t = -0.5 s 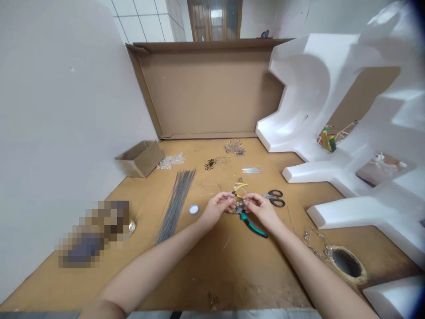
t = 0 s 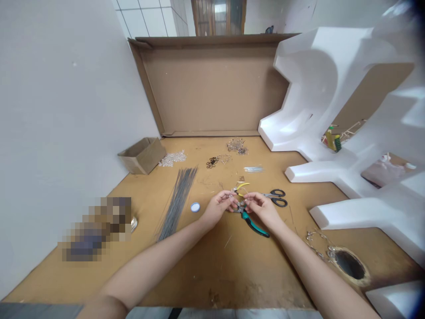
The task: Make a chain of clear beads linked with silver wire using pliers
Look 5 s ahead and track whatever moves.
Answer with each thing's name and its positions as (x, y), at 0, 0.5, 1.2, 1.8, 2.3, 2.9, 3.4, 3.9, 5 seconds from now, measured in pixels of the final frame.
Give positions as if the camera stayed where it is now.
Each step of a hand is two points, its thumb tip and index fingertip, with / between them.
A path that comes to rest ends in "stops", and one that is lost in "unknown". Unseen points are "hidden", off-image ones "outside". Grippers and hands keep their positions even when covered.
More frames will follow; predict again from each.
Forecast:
clear bead and silver wire chain: (240, 199) (241, 200) (241, 203) (241, 202) (238, 210) (236, 204) (233, 201) (235, 206) (236, 205)
left hand: (235, 198)/(236, 196) (238, 202)/(239, 200) (236, 199)/(239, 199) (235, 198)/(238, 199) (239, 203)/(240, 204) (236, 202)/(236, 198) (233, 198)/(234, 196) (232, 199)/(235, 196) (234, 199)/(237, 201)

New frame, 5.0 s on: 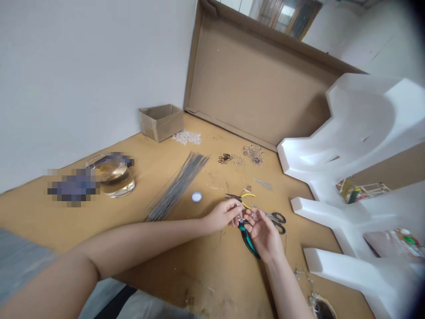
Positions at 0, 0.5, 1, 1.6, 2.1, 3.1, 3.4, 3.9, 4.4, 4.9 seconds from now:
clear bead and silver wire chain: (242, 215) (243, 221) (241, 220) (244, 217) (241, 229) (242, 224) (240, 224) (241, 224) (240, 223) (243, 217)
left hand: (244, 210)/(244, 211) (246, 209)/(248, 215) (244, 209)/(245, 209) (244, 207)/(246, 203) (241, 202)/(258, 221) (244, 206)/(253, 209) (246, 209)/(254, 211) (246, 212)/(252, 215) (245, 209)/(249, 217) (245, 208)/(247, 213)
right hand: (259, 211)/(253, 210) (250, 215)/(246, 214) (250, 216)/(247, 212) (254, 215)/(252, 212) (252, 216)/(249, 213) (245, 218)/(245, 217) (247, 218)/(245, 215) (248, 217)/(245, 217) (247, 217)/(244, 217) (254, 215)/(248, 214)

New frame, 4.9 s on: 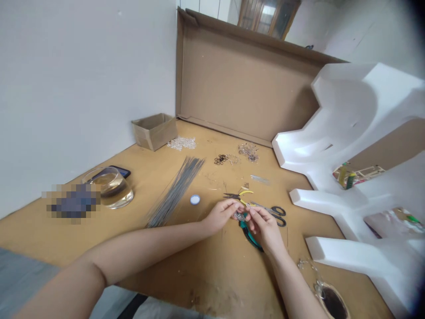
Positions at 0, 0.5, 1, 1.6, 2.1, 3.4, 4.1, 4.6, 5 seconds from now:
clear bead and silver wire chain: (240, 214) (241, 218) (243, 210) (245, 211) (240, 215) (244, 217) (241, 220) (241, 225) (239, 226)
left hand: (241, 204)/(244, 209) (241, 205)/(241, 210) (240, 203)/(239, 211) (243, 208)/(242, 208) (241, 204)/(243, 210) (244, 215)/(242, 215) (240, 207)/(241, 215) (242, 210)/(243, 220) (243, 210)/(243, 220)
right hand: (250, 210)/(246, 209) (249, 210)/(244, 216) (259, 206)/(256, 211) (257, 206)/(252, 208) (252, 208)/(247, 210) (253, 207)/(246, 208) (252, 206)/(246, 210) (263, 183)/(263, 178) unknown

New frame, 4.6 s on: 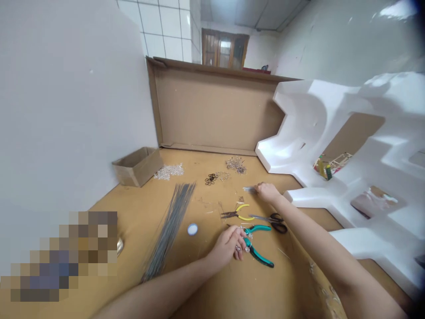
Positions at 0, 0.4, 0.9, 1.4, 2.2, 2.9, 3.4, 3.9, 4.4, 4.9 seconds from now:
clear bead and silver wire chain: (244, 245) (242, 247) (243, 254) (236, 256) stops
short silver wire pin: hidden hidden (255, 185) (244, 202) (246, 201) (246, 202) (246, 202) (248, 203) (247, 204) (250, 200)
left hand: (242, 228)/(245, 237) (242, 227)/(246, 238) (247, 235)/(247, 239) (238, 211)/(240, 210) (243, 203)/(242, 206) (245, 203)/(242, 202) (246, 199)/(241, 200) (247, 205)/(244, 204) (248, 206)/(245, 208) (248, 199)/(244, 202)

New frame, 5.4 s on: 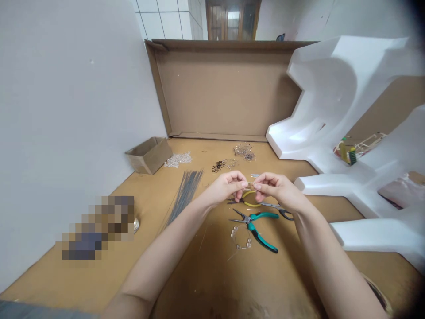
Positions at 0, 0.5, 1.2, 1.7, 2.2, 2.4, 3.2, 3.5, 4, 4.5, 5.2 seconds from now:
teal-handled pliers: (256, 225) (256, 225) (256, 225) (256, 225) (256, 225) (256, 225) (256, 225) (256, 225) (256, 222) (274, 207) (299, 197)
short silver wire pin: (251, 184) (252, 187) (252, 188) (251, 188) (250, 185) (251, 186) (251, 184) (249, 185) (247, 186) (244, 182) (245, 192)
right hand: (255, 186)/(254, 187) (253, 189)/(254, 191) (252, 189)/(254, 192) (252, 189)/(254, 191) (253, 188)/(254, 191) (251, 188)/(254, 191) (258, 202)/(258, 204) (268, 250)/(254, 214) (264, 237)/(254, 216) (290, 215)/(261, 206) (301, 202)/(292, 184)

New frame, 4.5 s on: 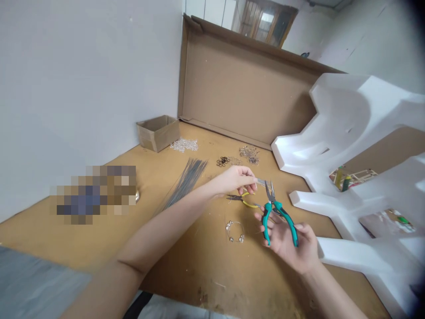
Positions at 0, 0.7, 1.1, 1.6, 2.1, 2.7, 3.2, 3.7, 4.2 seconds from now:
teal-handled pliers: (276, 212) (301, 208) (297, 201) (296, 200) (294, 201) (304, 208) (305, 204) (314, 200) (292, 211)
short silver wire pin: (260, 183) (259, 191) (258, 195) (257, 194) (258, 191) (265, 191) (260, 187) (259, 185) (256, 198)
left hand: (259, 181)/(255, 184) (259, 187)/(255, 189) (260, 189)/(257, 192) (259, 191)/(256, 193) (260, 189)/(257, 190) (265, 189)/(261, 193) (257, 186)/(253, 187) (255, 186)/(250, 187) (261, 196)/(253, 194)
right hand: (293, 221)/(264, 208) (303, 213)/(300, 195) (303, 204)/(294, 191) (304, 199)/(297, 189) (305, 201)/(297, 193) (316, 213)/(302, 202) (313, 210)/(306, 196) (318, 205)/(318, 187) (311, 210)/(293, 196)

